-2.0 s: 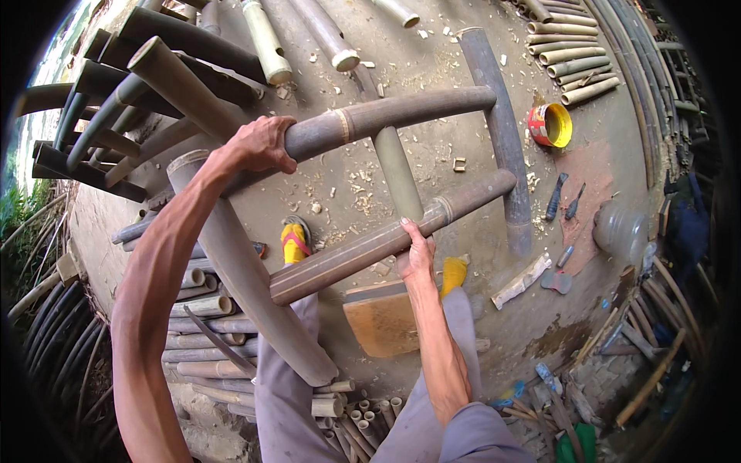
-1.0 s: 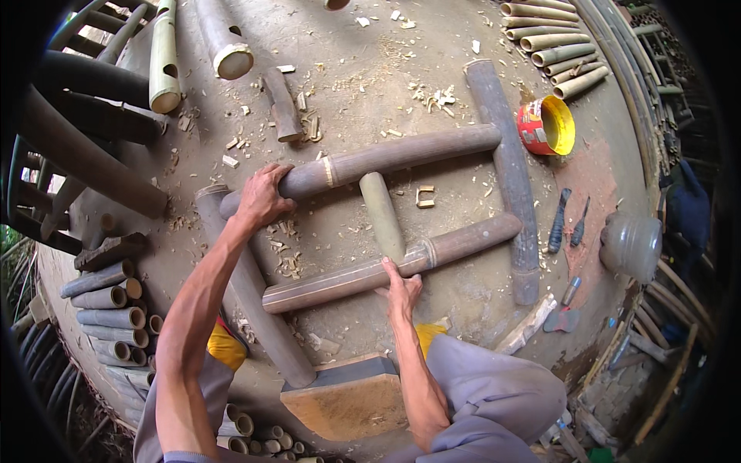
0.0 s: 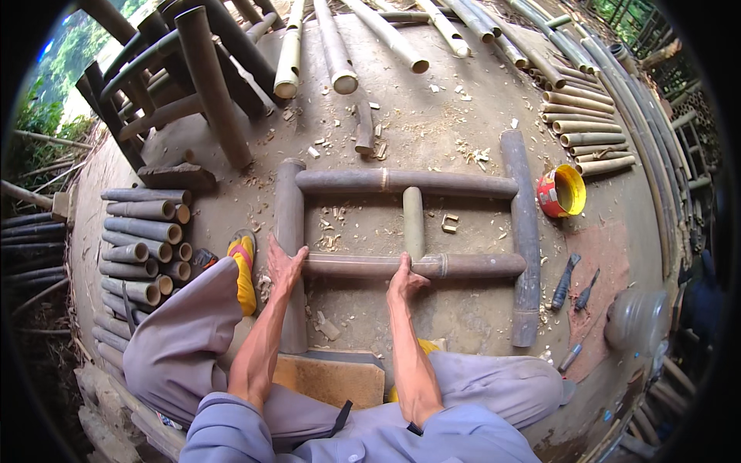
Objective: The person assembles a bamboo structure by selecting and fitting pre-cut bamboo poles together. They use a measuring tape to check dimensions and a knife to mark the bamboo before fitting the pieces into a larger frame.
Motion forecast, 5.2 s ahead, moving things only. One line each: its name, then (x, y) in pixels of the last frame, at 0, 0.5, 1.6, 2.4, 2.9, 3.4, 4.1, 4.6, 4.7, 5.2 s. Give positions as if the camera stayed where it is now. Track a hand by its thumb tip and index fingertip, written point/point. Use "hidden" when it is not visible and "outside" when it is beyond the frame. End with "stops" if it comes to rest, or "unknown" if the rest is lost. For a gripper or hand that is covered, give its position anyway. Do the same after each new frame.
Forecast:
bamboo frame with green crosspiece: (411, 227) (428, 214) (436, 214) stops
black and orange tape measure: (205, 259) (205, 259) (205, 259) (205, 259) (216, 256) (221, 242) (405, 216) (467, 186) (497, 176) (477, 160)
left hand: (306, 242)/(272, 232) (319, 248)/(289, 243) (314, 247)/(303, 249) (205, 179)/(207, 161) (229, 268)/(208, 252) (225, 235)/(224, 231) (408, 222)/(396, 184) (442, 188)/(422, 167) (464, 176)/(444, 151) (461, 176)/(443, 164)
right hand: (409, 252)/(426, 276) (428, 238)/(442, 257) (444, 236)/(456, 259) (410, 220)/(422, 213) (405, 243)/(410, 235) (364, 242)/(365, 234) (452, 256)/(450, 234) (535, 329)/(541, 323) (544, 313)/(552, 308) (526, 260)/(553, 245)

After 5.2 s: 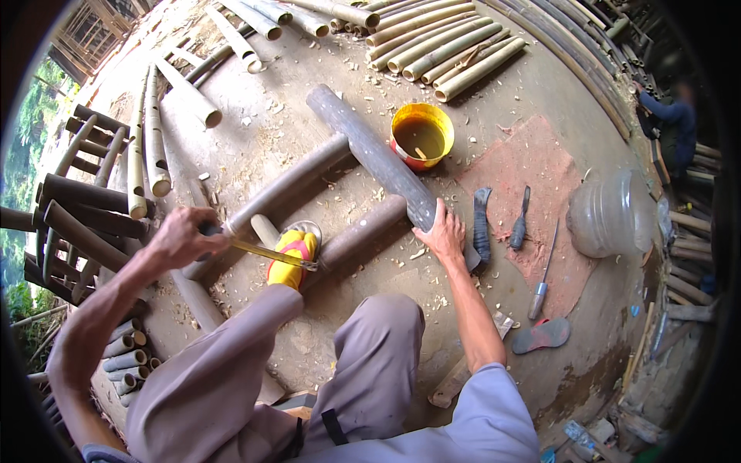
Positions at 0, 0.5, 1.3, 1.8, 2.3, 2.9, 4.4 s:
black and orange tape measure: (211, 231) (327, 208) (321, 186) (364, 164) (410, 190) (375, 146) (366, 135)
red and yellow bucket: (420, 135) (420, 135) (449, 122) (453, 115) stops
curved knife with wrapped handle: (482, 226) (482, 226) (482, 226) (482, 226) (482, 226) (482, 226) (491, 288)
left hand: (230, 239)/(218, 235) (335, 211)/(325, 219) (334, 189)/(323, 199) (374, 172)/(361, 171) (412, 202)/(398, 190) (379, 162)/(378, 142) (370, 151)/(371, 136)
right hand: (421, 232)/(446, 200) (455, 201)/(470, 196) (480, 144)/(480, 142) (459, 181)/(458, 178) (469, 275)/(472, 274) (485, 247)/(499, 240) (482, 280)/(488, 280)

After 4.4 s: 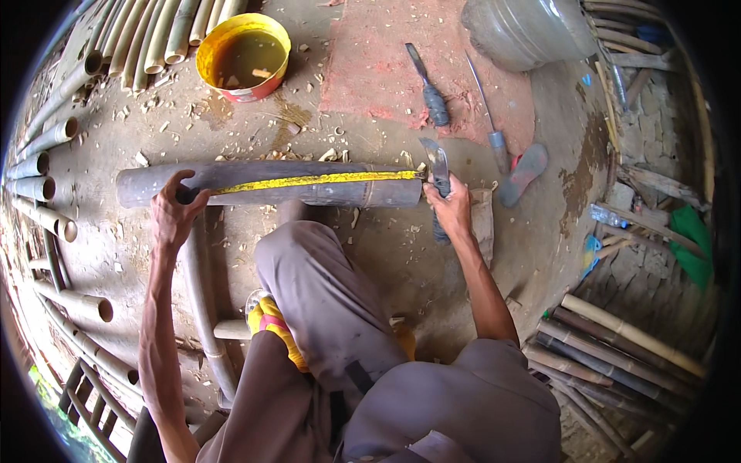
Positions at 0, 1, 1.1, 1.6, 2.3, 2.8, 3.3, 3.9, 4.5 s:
black and orange tape measure: (186, 193) (191, 188) (188, 188) (195, 186) (196, 185) (196, 186) (116, 190) (121, 186) (120, 186)
curved knife with wrapped handle: (440, 185) (435, 196) (431, 195) (350, 179) (349, 177) (363, 124) (294, 148) (163, 170) (163, 171)
left hand: (207, 192)/(193, 174) (207, 191)/(197, 180) (203, 191)/(191, 183) (208, 189)/(190, 169) (208, 189)/(190, 171) (205, 191)/(187, 174) (125, 190)/(109, 186) (128, 188)/(115, 185) (126, 186)/(115, 190)
right hand: (425, 186)/(430, 180) (422, 193)/(427, 189) (418, 194)/(424, 189) (324, 185)/(333, 176) (312, 186)/(321, 173) (346, 125)/(356, 118) (277, 160)/(284, 150) (149, 176)/(155, 165) (153, 178)/(159, 168)

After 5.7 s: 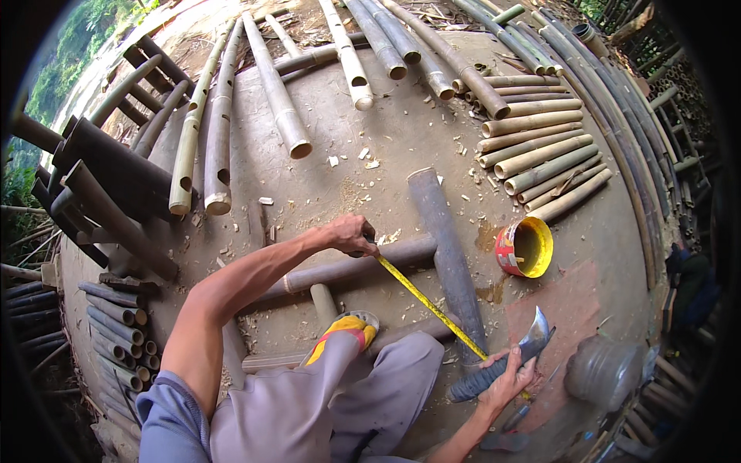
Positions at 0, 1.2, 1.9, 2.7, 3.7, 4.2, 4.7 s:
black and orange tape measure: (368, 240) (211, 342) (192, 348) (250, 402) (236, 348) stops
curved knife with wrapped handle: (506, 362) (432, 314) (450, 335) (459, 345) (287, 399) (286, 395) (311, 391)
left hand: (375, 252)/(364, 250) (213, 329)/(216, 334) (198, 360)/(188, 349) (250, 407)/(248, 396) (236, 351)/(237, 336) stops
right hand: (518, 346)/(515, 350) (424, 322)/(439, 314) (436, 311)/(451, 305) (448, 317)/(462, 311) (285, 404)/(279, 395) (283, 400)/(275, 391) (305, 395)/(299, 386)

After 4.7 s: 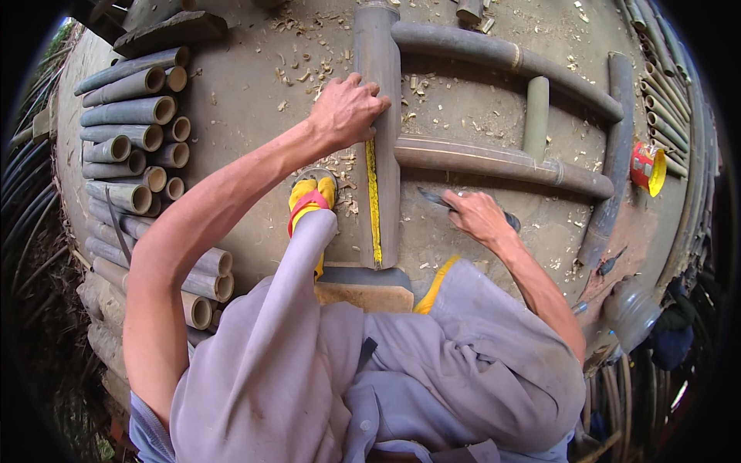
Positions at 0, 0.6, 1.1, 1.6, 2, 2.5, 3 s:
black and orange tape measure: (367, 123) (372, 76) (370, 77) (368, 76) (352, 68) (277, 106) (394, 86)
curved knife with wrapped handle: (465, 210) (446, 161) (437, 151) (457, 151) (545, 252) (532, 303) (509, 302)
left hand: (369, 131)/(382, 105) (369, 75)/(378, 62) (369, 77)/(378, 64) (369, 77)/(376, 64) (351, 84)/(364, 60) (288, 123)/(280, 116) (400, 112)/(388, 95)
right hand: (452, 214)/(449, 199) (435, 167)/(432, 149) (426, 157)/(423, 139) (446, 155)/(446, 143) (541, 243)/(562, 233) (541, 293)/(553, 307) (521, 295)/(522, 308)

